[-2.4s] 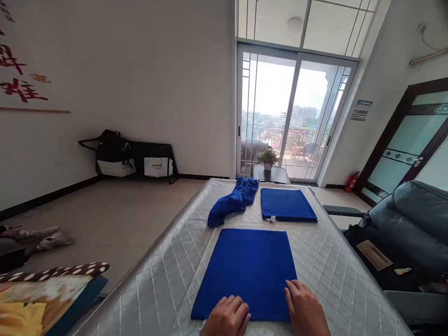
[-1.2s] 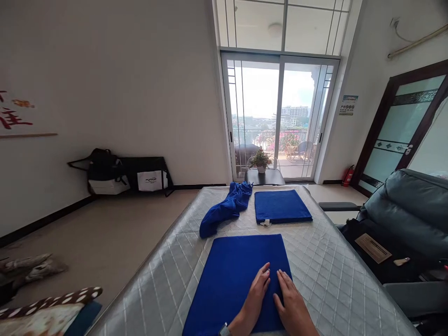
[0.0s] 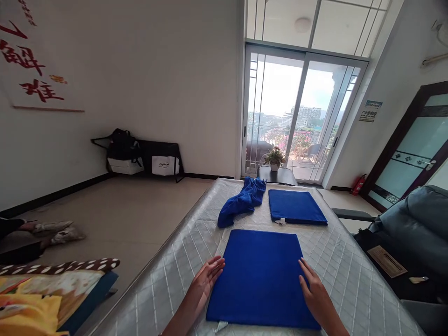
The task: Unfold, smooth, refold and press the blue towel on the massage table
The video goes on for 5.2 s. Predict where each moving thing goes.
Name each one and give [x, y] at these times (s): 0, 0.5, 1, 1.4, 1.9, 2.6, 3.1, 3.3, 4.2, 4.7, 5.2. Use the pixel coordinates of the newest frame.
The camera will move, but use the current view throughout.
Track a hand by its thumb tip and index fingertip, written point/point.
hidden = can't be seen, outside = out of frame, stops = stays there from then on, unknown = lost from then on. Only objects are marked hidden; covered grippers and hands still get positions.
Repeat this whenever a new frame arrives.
left hand: [214, 262]/[220, 257] [218, 263]/[222, 260] [284, 269]/[284, 266] [304, 258]/[300, 247] [278, 255]/[277, 243] [247, 253]/[245, 239] [243, 250]/[238, 236] [244, 250]/[237, 236] [237, 248]/[233, 237] [296, 249]/[294, 240] [296, 247]/[294, 238]
right hand: [300, 276]/[298, 259] [292, 259]/[294, 246] [293, 259]/[295, 246] [297, 264]/[294, 248] [294, 259]/[295, 247] [294, 259]/[296, 247] [293, 259]/[295, 246] [292, 261]/[294, 248] [291, 247]/[293, 236] [293, 249]/[293, 237] [293, 250]/[292, 237]

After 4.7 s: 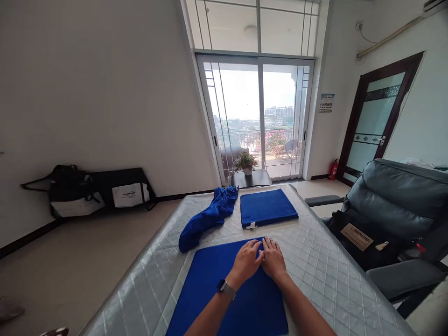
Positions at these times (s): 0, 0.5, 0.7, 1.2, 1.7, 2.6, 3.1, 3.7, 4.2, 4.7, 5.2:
left hand: [262, 252]/[262, 242] [264, 250]/[264, 240] [262, 251]/[263, 241] [252, 252]/[251, 240] [215, 260]/[217, 249] [211, 258]/[205, 248] [266, 253]/[261, 241] [268, 255]/[266, 242] [262, 258]/[259, 245] [235, 261]/[232, 248] [207, 266]/[208, 255]

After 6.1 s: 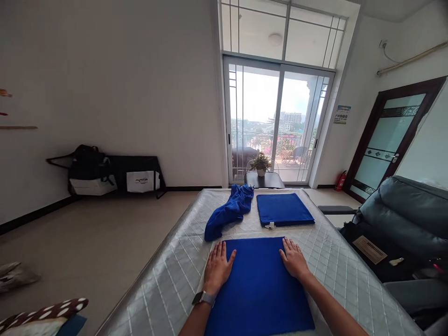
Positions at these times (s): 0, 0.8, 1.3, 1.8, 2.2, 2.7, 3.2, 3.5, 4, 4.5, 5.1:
left hand: [235, 253]/[224, 243] [256, 258]/[250, 246] [296, 286]/[287, 263] [270, 288]/[265, 266] [230, 292]/[225, 271] [222, 293]/[215, 272] [221, 295]/[215, 275] [241, 296]/[240, 275] [296, 309]/[291, 281] [259, 307]/[257, 282] [227, 313]/[218, 290]
right hand: [281, 252]/[284, 240] [284, 264]/[286, 251] [285, 267]/[285, 253] [285, 265]/[286, 251] [284, 264]/[286, 251] [284, 264]/[286, 251] [284, 295]/[290, 275] [284, 295]/[289, 275] [287, 299]/[286, 277] unknown

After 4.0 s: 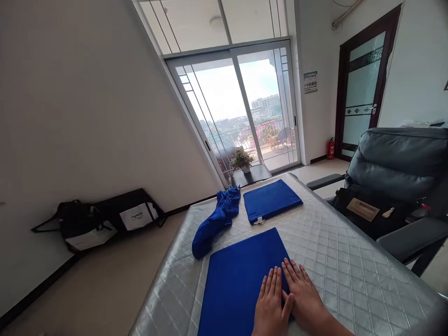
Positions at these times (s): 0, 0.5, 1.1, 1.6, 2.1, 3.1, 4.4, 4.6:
left hand: [290, 297]/[282, 271] [256, 306]/[251, 283] [224, 325]/[214, 304] [225, 325]/[215, 303] [223, 320]/[217, 297] [270, 274]/[263, 256] [222, 284]/[214, 270] [221, 285]/[215, 271]

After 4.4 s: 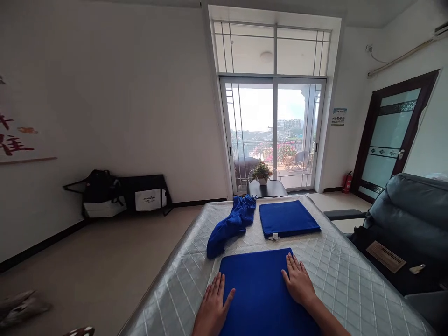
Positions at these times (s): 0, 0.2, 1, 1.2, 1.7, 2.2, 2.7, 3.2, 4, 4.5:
left hand: [232, 293]/[225, 275] [230, 293]/[224, 276] [298, 276]/[293, 259] [289, 279]/[283, 262] [250, 279]/[252, 264] [234, 278]/[226, 265] [235, 277]/[226, 264] [271, 266]/[263, 252] [290, 266]/[284, 253] [255, 268]/[254, 256]

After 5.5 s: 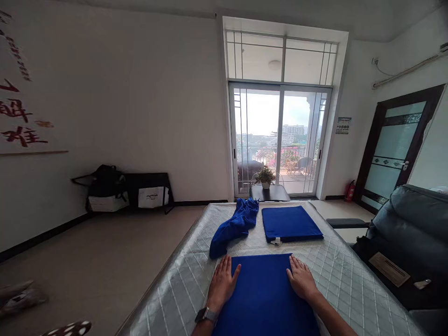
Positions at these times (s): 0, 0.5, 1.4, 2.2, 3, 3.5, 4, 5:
left hand: [240, 267]/[231, 257] [239, 269]/[230, 257] [291, 268]/[285, 257] [234, 270]/[230, 259] [239, 268]/[228, 257] [241, 268]/[230, 254] [296, 290]/[292, 271] [234, 297]/[225, 281]
right hand: [288, 270]/[290, 257] [287, 267]/[289, 254] [290, 268]/[288, 255] [289, 267]/[289, 254] [290, 275]/[291, 261] [290, 283]/[292, 267] [292, 286]/[290, 269] [291, 282]/[292, 267]

